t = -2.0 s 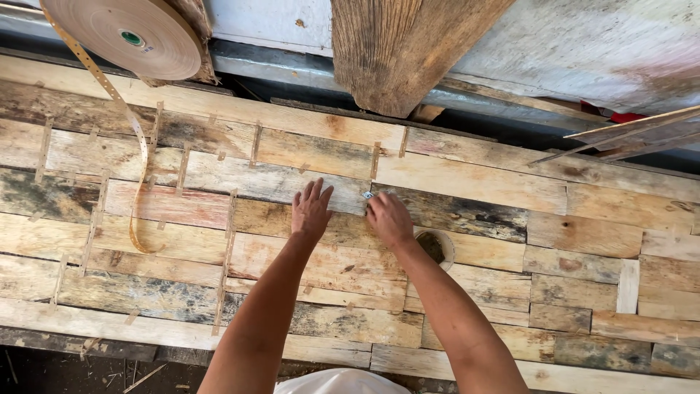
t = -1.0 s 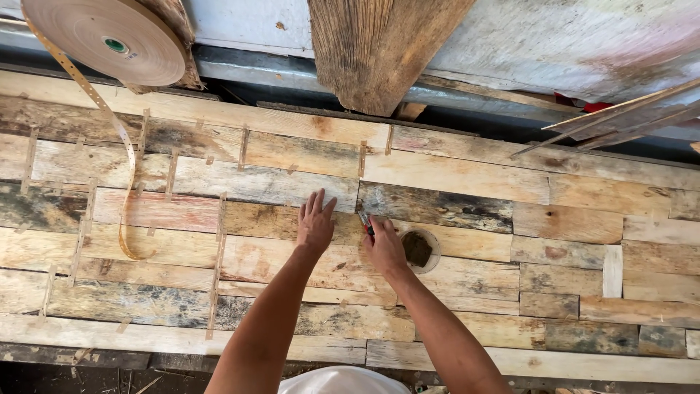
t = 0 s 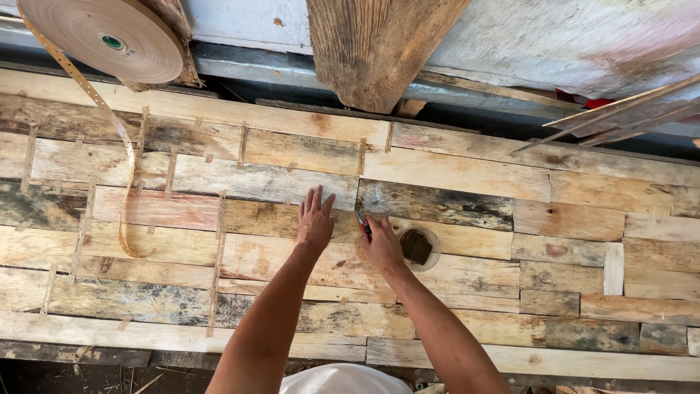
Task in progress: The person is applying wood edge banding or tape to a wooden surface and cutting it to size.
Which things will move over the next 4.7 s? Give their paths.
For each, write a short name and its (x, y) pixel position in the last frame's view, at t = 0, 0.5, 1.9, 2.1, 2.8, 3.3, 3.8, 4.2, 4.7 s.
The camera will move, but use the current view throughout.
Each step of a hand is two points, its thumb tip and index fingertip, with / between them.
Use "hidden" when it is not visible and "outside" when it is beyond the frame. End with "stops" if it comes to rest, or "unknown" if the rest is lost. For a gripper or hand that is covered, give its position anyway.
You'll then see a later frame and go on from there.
left hand: (332, 220)/(332, 193) (332, 220)/(332, 192) (333, 221)/(332, 192) (332, 220)/(332, 192) (344, 220)/(343, 204) (348, 213)/(347, 211) (338, 212)/(334, 211) (342, 223)/(349, 204) (345, 231)/(349, 208)

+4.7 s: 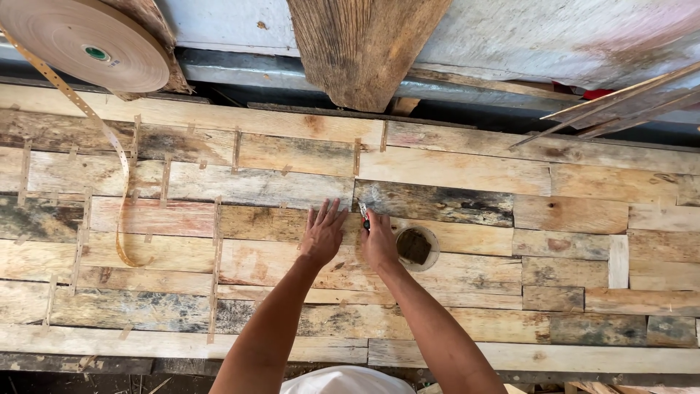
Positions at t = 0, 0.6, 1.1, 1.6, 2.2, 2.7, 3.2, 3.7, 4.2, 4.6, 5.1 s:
red utility knife: (365, 222) (365, 231) (363, 254) (350, 296) (345, 302) (320, 301) (293, 299) stops
long perforated paper tape strip: (124, 164) (124, 164) (124, 164) (124, 164) (124, 164) (124, 164) (124, 164) (132, 110) (220, 195) (198, 209) (199, 170)
left hand: (343, 230)/(346, 207) (339, 235)/(345, 212) (336, 239)/(340, 226) (325, 284)/(325, 273) (324, 297)/(321, 274) (278, 286)/(280, 270) (173, 197)/(165, 182) (102, 112)/(82, 96) (215, 225)/(222, 227) (165, 151)/(134, 144) (179, 204)/(186, 200)
right hand: (363, 232)/(371, 209) (362, 236)/(369, 213) (362, 246)/(370, 227) (347, 280)/(356, 265) (344, 289)/(358, 254) (321, 263)/(337, 237) (218, 203)/(233, 210) (180, 183)/(181, 181) (182, 146)/(186, 133) (181, 257)/(196, 251) (200, 172)/(209, 162)

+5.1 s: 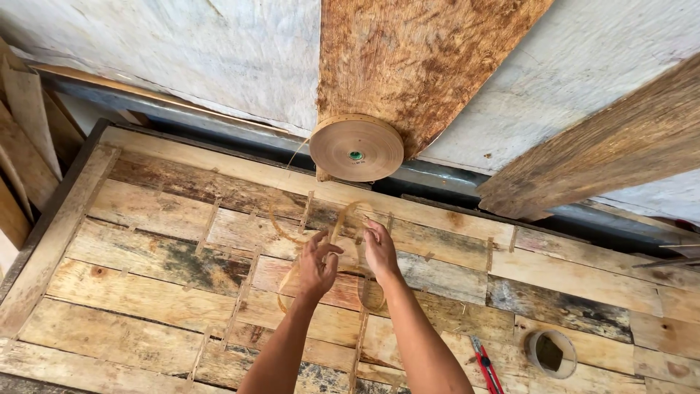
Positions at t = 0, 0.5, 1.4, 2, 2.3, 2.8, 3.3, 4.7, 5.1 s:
long perforated paper tape strip: (339, 224) (339, 227) (331, 236) (332, 235) (334, 228) (335, 206) (342, 201) (332, 224) (334, 232)
left hand: (332, 254)/(338, 252) (310, 164)/(293, 140) (354, 267)/(356, 255) (354, 253)/(359, 259) (345, 251)/(347, 249) (337, 210)/(335, 202) (335, 214)/(337, 211) (343, 244)/(348, 242) (349, 276)/(347, 254)
right hand: (367, 230)/(368, 221) (359, 235)/(358, 228) (395, 231)/(381, 233) (364, 245)/(359, 253) (369, 237)/(384, 224) (395, 157)/(412, 151) (408, 163)/(403, 160) (352, 234)/(348, 232) (354, 270)/(348, 273)

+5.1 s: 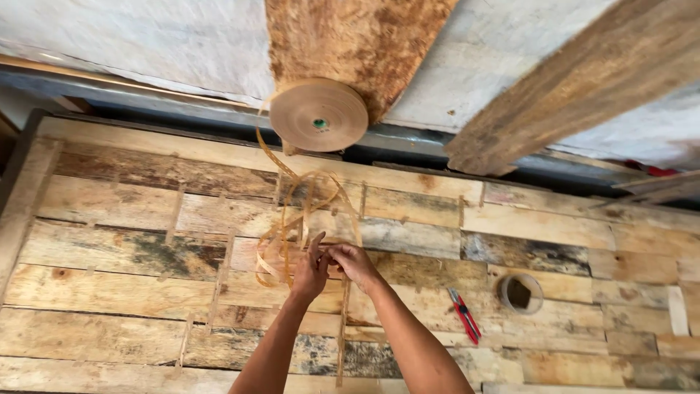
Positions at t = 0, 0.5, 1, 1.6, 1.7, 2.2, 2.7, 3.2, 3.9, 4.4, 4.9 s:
red utility knife: (465, 315) (465, 315) (457, 307) (498, 341) (504, 341) (528, 342) (526, 347) (573, 340) (594, 351) stops
plastic cup with sponge: (521, 293) (521, 293) (521, 293) (521, 293) (521, 293) (521, 293) (521, 293) (521, 293) (498, 283) (516, 278) (536, 285)
long perforated paper tape strip: (306, 213) (300, 228) (301, 228) (306, 262) (310, 261) (322, 244) (316, 236) (333, 247) (336, 254) (330, 260) (332, 261)
left hand: (326, 254)/(321, 233) (351, 296)/(349, 292) (369, 300)/(368, 301) (410, 322)/(408, 321) (412, 323)/(409, 322) (423, 314)/(419, 313) (428, 311)/(424, 309) (444, 313)/(440, 311) (450, 311)/(445, 309) (448, 313)/(444, 311) (456, 321)/(449, 321)
right hand: (331, 248)/(325, 252) (375, 281)/(373, 283) (431, 295)/(432, 292) (435, 320)/(441, 303) (437, 320)/(443, 306) (462, 328)/(468, 311) (476, 339)/(489, 326) (511, 326)/(525, 321) (483, 283)/(479, 275) (509, 282)/(513, 277) (496, 303)/(492, 306)

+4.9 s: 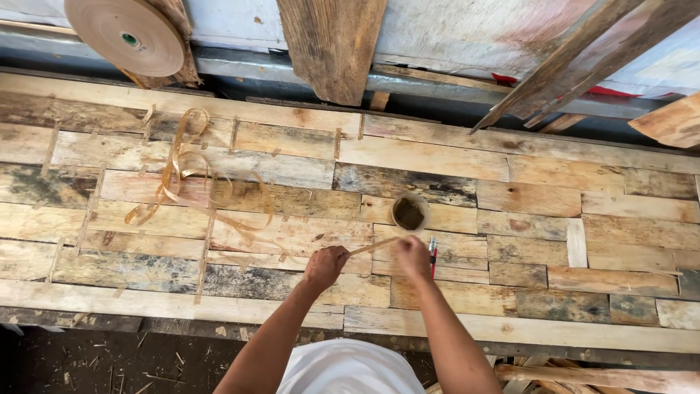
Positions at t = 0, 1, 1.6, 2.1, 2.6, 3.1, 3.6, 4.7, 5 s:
short piece of paper tape: hidden hidden hidden (358, 258) (370, 234) (365, 235) (369, 239) (415, 214) (412, 216)
left hand: (348, 256)/(346, 258) (342, 253)/(341, 254) (337, 239)/(338, 240) (331, 226)/(329, 216) (364, 250)/(359, 260) (360, 242)/(362, 256) (363, 239)/(363, 253) (409, 220)/(399, 233) (407, 226)/(396, 235)
right hand: (397, 241)/(398, 246) (350, 254)/(350, 255) (350, 244)/(349, 248) (362, 225)/(358, 223) (382, 218)/(375, 215) (377, 236)/(366, 220) (372, 234)/(372, 234) (405, 220)/(422, 219) (404, 220)/(425, 225)

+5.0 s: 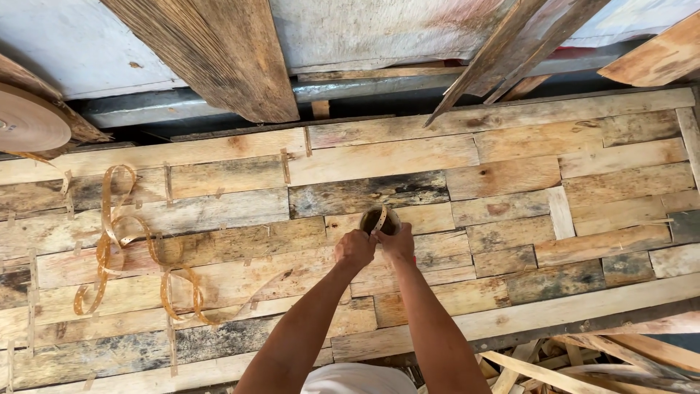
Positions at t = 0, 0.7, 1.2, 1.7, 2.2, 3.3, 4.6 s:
short piece of paper tape: (380, 222) (353, 257) (345, 260) (343, 262) (310, 251) (298, 264) (295, 244)
left hand: (376, 237)/(366, 247) (335, 277)/(333, 292) (324, 282)/(324, 297) (322, 285)/(321, 300) (302, 282)/(303, 285) (279, 230)/(281, 225) (286, 223)/(279, 195)
right hand: (372, 229)/(397, 229) (376, 226)/(396, 231) (390, 220)/(397, 221) (366, 232)/(370, 234) (319, 213)/(324, 214) (295, 221)/(299, 218) (291, 201)/(295, 200)

